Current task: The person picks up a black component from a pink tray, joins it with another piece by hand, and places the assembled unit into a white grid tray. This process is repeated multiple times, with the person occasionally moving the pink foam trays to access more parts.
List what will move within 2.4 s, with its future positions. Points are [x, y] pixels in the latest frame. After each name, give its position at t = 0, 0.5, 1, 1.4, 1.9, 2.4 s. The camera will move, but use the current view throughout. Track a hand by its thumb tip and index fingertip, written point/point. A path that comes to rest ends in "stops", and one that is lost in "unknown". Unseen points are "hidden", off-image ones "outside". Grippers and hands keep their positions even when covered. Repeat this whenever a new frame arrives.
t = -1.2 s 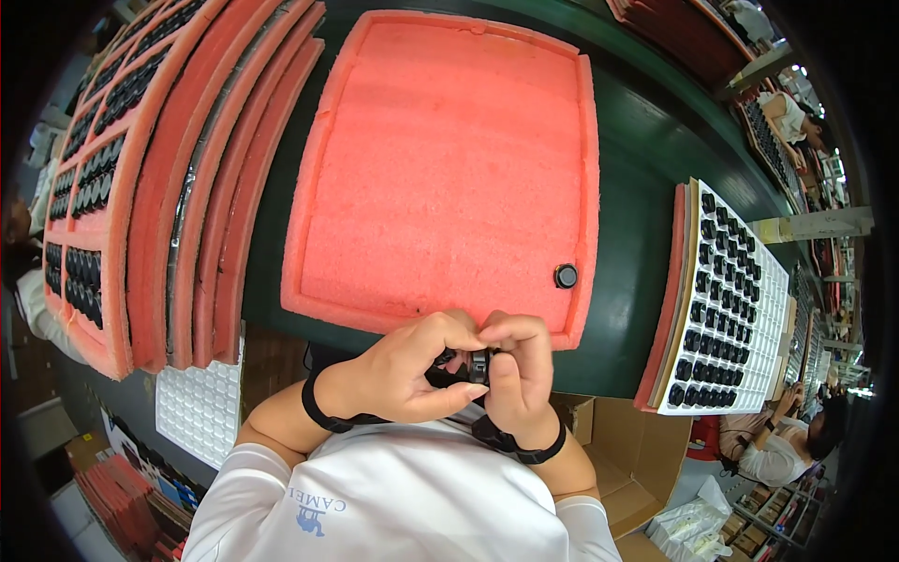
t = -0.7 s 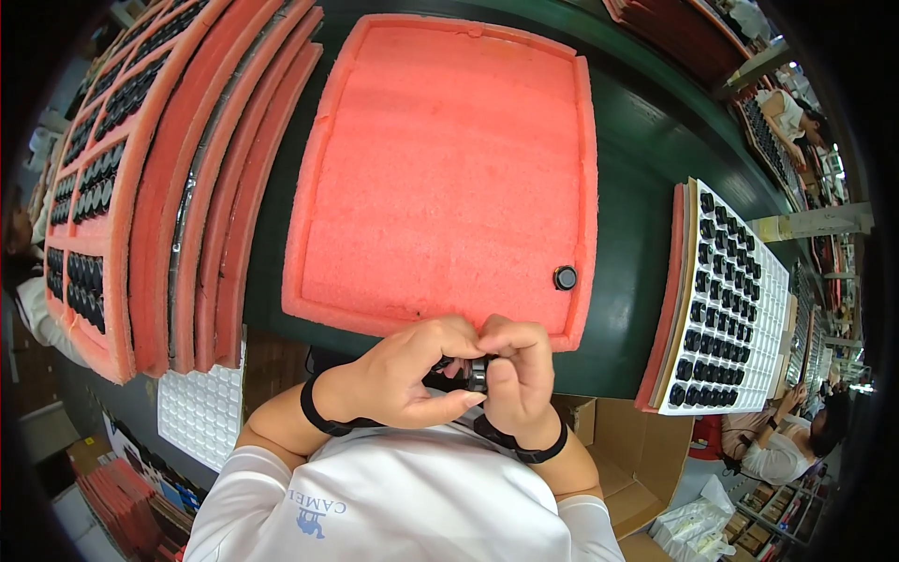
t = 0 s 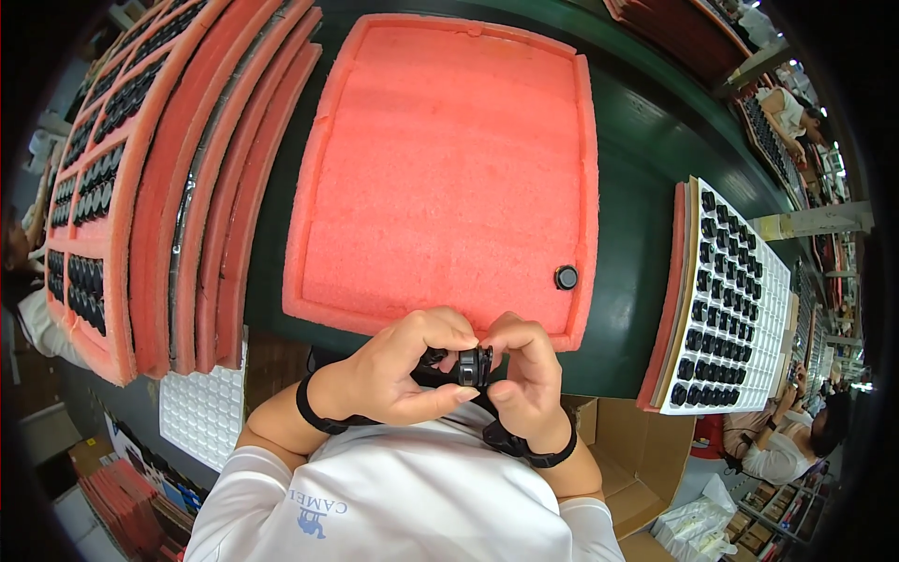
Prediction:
black round component: [475, 367] [505, 357] [752, 324] [765, 253] [762, 253] [761, 232]
black round component: [431, 358] [447, 342] [461, 268] [453, 272] [464, 280] [479, 283]
left hand: [466, 396]/[470, 341] [479, 382]/[483, 331] [461, 280]/[469, 246] [458, 278]/[461, 256] [467, 295]/[474, 267] [474, 297]/[491, 272]
right hand: [485, 386]/[489, 338] [498, 375]/[514, 342] [743, 337]/[750, 328] [763, 259]/[770, 258] [763, 256]/[770, 250] [589, 354]/[590, 319]

